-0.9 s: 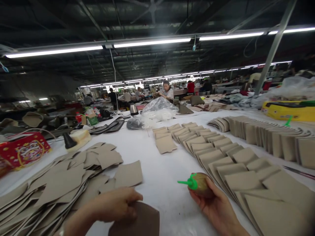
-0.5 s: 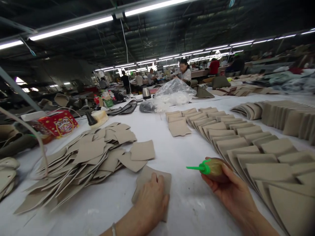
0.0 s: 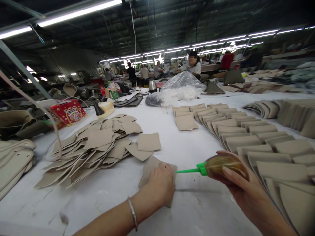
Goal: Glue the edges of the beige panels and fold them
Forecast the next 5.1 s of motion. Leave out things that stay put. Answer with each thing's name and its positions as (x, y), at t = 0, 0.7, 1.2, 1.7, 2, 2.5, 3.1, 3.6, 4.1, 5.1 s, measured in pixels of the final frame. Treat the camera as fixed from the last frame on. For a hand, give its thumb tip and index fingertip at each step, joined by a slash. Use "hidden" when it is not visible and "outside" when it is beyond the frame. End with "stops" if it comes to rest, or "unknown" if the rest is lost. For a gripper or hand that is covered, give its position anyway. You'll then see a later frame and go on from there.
glue squeeze bottle with green nozzle: (224, 168) (214, 177) (207, 175) (209, 171) (209, 173) (210, 172) (208, 182) (206, 194) (210, 188) (210, 182)
left hand: (171, 184)/(169, 172) (167, 180)/(172, 179) (167, 180)/(172, 178) (167, 180)/(173, 179) (168, 179)/(175, 177) (168, 180)/(175, 176) stops
right hand: (222, 165)/(220, 154) (205, 179)/(212, 162) (197, 175)/(204, 159) (199, 171)/(208, 158) (199, 172)/(208, 160) (202, 173)/(210, 162) (200, 182)/(205, 170) (200, 191)/(203, 177) (203, 188)/(207, 174) (203, 184)/(208, 170)

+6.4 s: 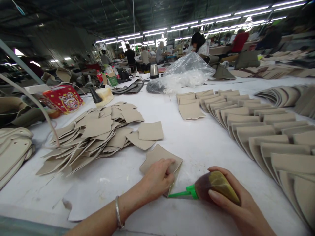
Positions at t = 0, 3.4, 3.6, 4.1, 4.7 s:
glue squeeze bottle with green nozzle: (216, 188) hidden hidden hidden (243, 161)
beige panel: (161, 165) (195, 103) (194, 104) (195, 111) (195, 111)
beige panel: (151, 131) (151, 131) (151, 131) (151, 131) (160, 156)
left hand: (169, 173)/(175, 163) (207, 111)/(200, 107) (208, 114)/(198, 108) (192, 126)/(187, 118) (168, 173)/(168, 165)

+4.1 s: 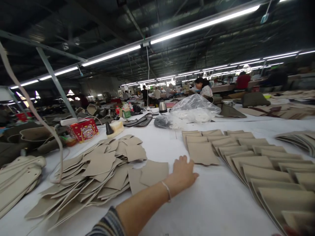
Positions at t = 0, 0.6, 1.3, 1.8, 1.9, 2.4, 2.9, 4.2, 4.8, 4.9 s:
beige panel: (154, 173) (160, 217) (159, 224) (157, 225) (156, 225) (158, 227) (158, 227) (158, 229) stops
left hand: (198, 176)/(193, 164) outside (167, 235)/outside outside outside outside outside/(185, 231) outside/(183, 222) stops

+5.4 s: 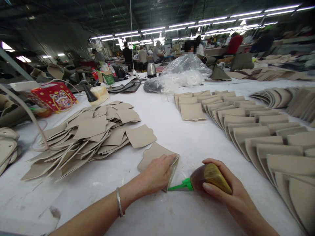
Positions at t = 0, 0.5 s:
glue squeeze bottle with green nozzle: (210, 180) (213, 169)
right hand: (205, 176)/(207, 162) (208, 168)/(212, 156)

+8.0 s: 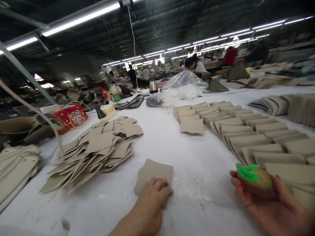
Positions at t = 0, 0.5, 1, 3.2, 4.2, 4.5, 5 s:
glue squeeze bottle with green nozzle: (257, 183) (240, 183) (242, 182) (211, 174) (195, 170) (196, 170) (197, 174)
left hand: (158, 212)/(175, 198) (161, 198)/(163, 190) (160, 187)/(163, 183) unknown
right hand: (269, 176)/(249, 170) (247, 179)/(236, 169) (247, 183)/(236, 169) (204, 176)/(210, 158) (187, 170)/(192, 155) (189, 170)/(194, 155) (190, 172)/(196, 159)

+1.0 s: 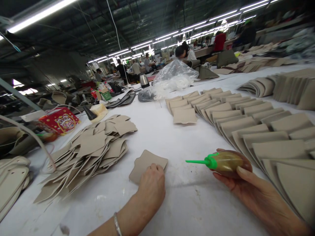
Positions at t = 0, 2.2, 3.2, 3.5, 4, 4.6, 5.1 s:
glue squeeze bottle with green nozzle: (229, 164) (201, 161) (186, 159) (187, 158) (189, 162) (189, 167) (189, 171)
right hand: (233, 165)/(225, 152) (194, 163)/(200, 146) (178, 160)/(183, 145) (180, 160)/(185, 145) (182, 161)/(187, 148) (183, 167)/(188, 155) (183, 174)/(187, 160)

